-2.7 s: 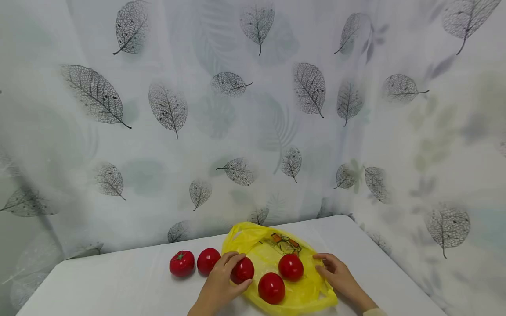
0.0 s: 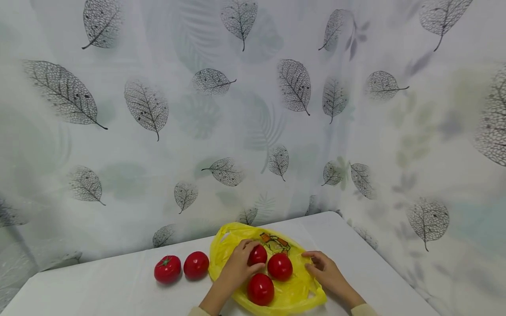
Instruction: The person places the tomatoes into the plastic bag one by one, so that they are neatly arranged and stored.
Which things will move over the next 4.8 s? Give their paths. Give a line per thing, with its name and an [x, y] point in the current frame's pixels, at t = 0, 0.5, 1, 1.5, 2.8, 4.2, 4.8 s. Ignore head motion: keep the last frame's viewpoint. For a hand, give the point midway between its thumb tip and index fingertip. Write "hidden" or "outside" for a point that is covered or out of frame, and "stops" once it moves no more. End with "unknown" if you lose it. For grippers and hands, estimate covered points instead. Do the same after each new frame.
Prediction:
left hand: [264, 254] [268, 255] [268, 254] [264, 255] [236, 261] [210, 263] [209, 265]

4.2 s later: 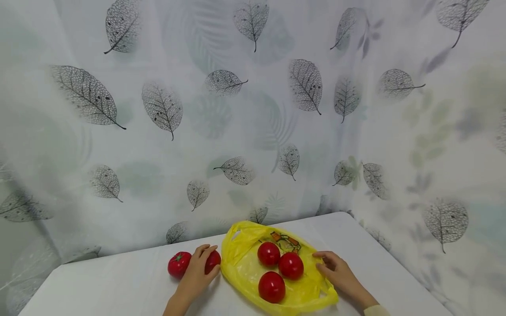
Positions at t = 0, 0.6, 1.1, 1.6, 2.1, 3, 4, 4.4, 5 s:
red tomato: [210, 262] [210, 261] [210, 260] [211, 259] [209, 255] [216, 249] [231, 249] [238, 255] [244, 263]
left hand: [221, 259] [221, 262] [221, 261] [221, 257] [220, 254] [225, 249] [241, 249] [247, 256] [254, 264]

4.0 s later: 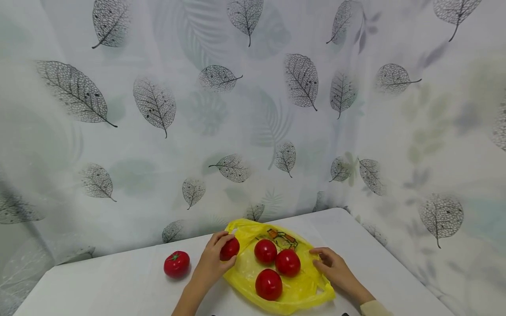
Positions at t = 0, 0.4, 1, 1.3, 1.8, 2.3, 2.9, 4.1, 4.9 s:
red tomato: [228, 248] [234, 254] [240, 262] [242, 264] stops
left hand: [237, 247] [244, 254] [250, 262] [252, 264] [253, 266] [253, 263] [227, 254] [184, 252] [187, 259]

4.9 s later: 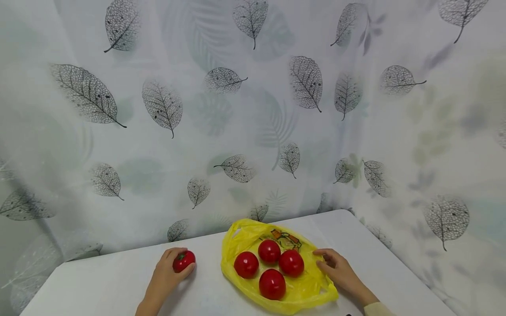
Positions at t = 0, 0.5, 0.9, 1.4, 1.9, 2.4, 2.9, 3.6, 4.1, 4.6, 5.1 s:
red tomato with green stem: [183, 262] [184, 261] [189, 261] [195, 255] [209, 245] [224, 241] [230, 239] [235, 243] [238, 245] stops
left hand: [192, 258] [194, 257] [198, 257] [204, 251] [218, 243] [232, 238] [239, 236] [244, 241] [243, 241] [239, 242] [231, 249]

